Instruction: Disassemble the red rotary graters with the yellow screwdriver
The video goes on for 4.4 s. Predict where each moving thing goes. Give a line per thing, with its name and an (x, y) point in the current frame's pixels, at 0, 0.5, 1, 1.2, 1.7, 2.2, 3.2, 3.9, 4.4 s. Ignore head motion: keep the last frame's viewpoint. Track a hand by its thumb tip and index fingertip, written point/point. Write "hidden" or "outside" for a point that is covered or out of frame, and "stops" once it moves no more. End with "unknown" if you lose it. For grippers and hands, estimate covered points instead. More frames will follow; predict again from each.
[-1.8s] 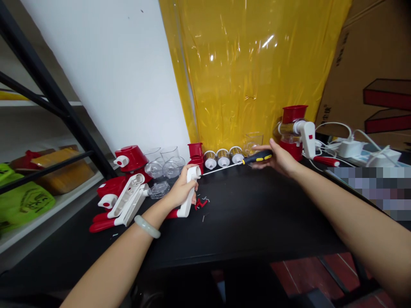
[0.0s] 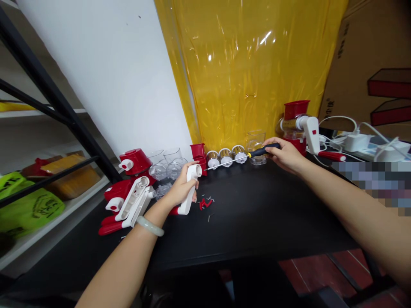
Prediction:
yellow and black screwdriver: (248, 156) (243, 157) (243, 159) (244, 160) (241, 157) (242, 164) (244, 158) (245, 160) (247, 163)
white crank handle with red grip: (189, 190) (184, 184) (179, 177) (176, 177) (178, 171) (185, 172) (189, 178) (180, 174) hidden
right hand: (262, 150)/(265, 146) (261, 149)/(265, 145) (264, 151)/(264, 147) (263, 149)/(261, 148) (265, 146)/(259, 149) (257, 145)/(256, 165) (267, 140)/(267, 155) (270, 144)/(264, 154) (271, 143)/(272, 159)

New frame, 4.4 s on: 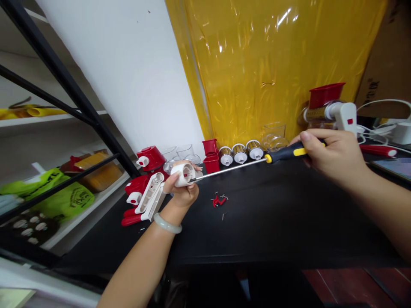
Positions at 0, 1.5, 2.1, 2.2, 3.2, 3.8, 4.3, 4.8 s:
white crank handle with red grip: hidden (202, 180) (209, 173) (204, 187) (207, 173) (205, 185) (201, 174) (192, 170)
right hand: (296, 136)/(297, 154) (281, 143)/(285, 157) (279, 139)/(290, 160) (282, 147)/(289, 159) (281, 139)/(284, 146) (284, 140)/(287, 148) (283, 136)/(285, 149) (285, 142)/(288, 138)

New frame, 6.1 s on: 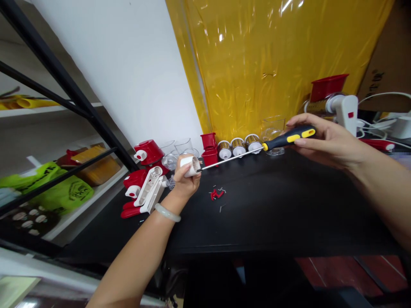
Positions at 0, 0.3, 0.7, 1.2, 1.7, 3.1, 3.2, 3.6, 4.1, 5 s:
right hand: (293, 143)/(287, 127) (287, 133)/(283, 146) (300, 133)/(273, 135) (300, 135)/(282, 122) (288, 141)/(294, 117) (282, 132)/(281, 136) (283, 138)/(288, 129) (283, 130)/(278, 145) (281, 132)/(276, 146) (284, 130)/(280, 141)

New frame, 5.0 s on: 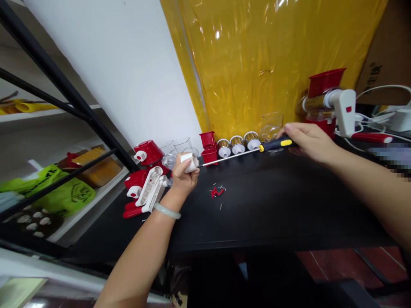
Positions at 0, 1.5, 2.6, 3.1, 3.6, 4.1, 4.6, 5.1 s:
yellow and black screwdriver: (258, 149) (260, 142) (261, 142) (261, 140) (258, 140) (255, 139) (256, 140) (253, 142)
right hand: (282, 127)/(278, 137) (285, 127)/(284, 138) (285, 126)/(284, 137) (283, 128)/(284, 135) (284, 124)/(285, 131) (283, 131)/(285, 128) (284, 139)/(286, 125) (280, 141)/(278, 130)

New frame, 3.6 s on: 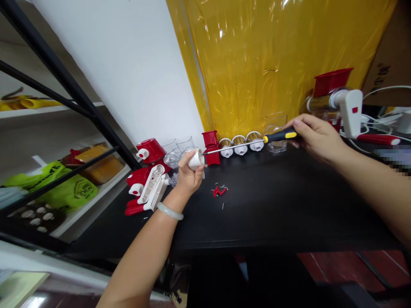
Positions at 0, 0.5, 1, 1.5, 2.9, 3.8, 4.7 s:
right hand: (290, 124)/(290, 131) (289, 131)/(290, 128) (289, 139)/(292, 125) (285, 141)/(283, 130) (277, 144)/(279, 133) (278, 136)/(283, 135) (285, 128)/(286, 132)

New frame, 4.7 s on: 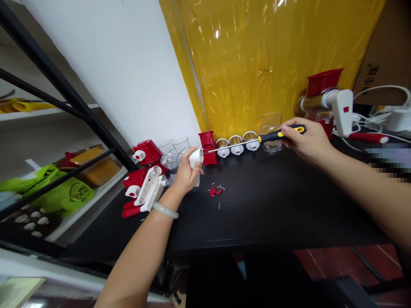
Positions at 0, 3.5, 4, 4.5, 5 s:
yellow and black screwdriver: (256, 139) (259, 143) (259, 145) (262, 142) (259, 154)
white crank handle with red grip: (196, 163) (192, 160) (193, 160) (193, 159) (202, 173)
left hand: (199, 163)/(195, 148) (199, 167)/(184, 150) (204, 167)/(190, 156) (200, 165)/(188, 152) (219, 182)/(212, 161)
right hand: (278, 128)/(280, 132) (281, 125)/(286, 135) (280, 127)/(284, 136) (283, 124)/(289, 133) (269, 137)/(278, 146)

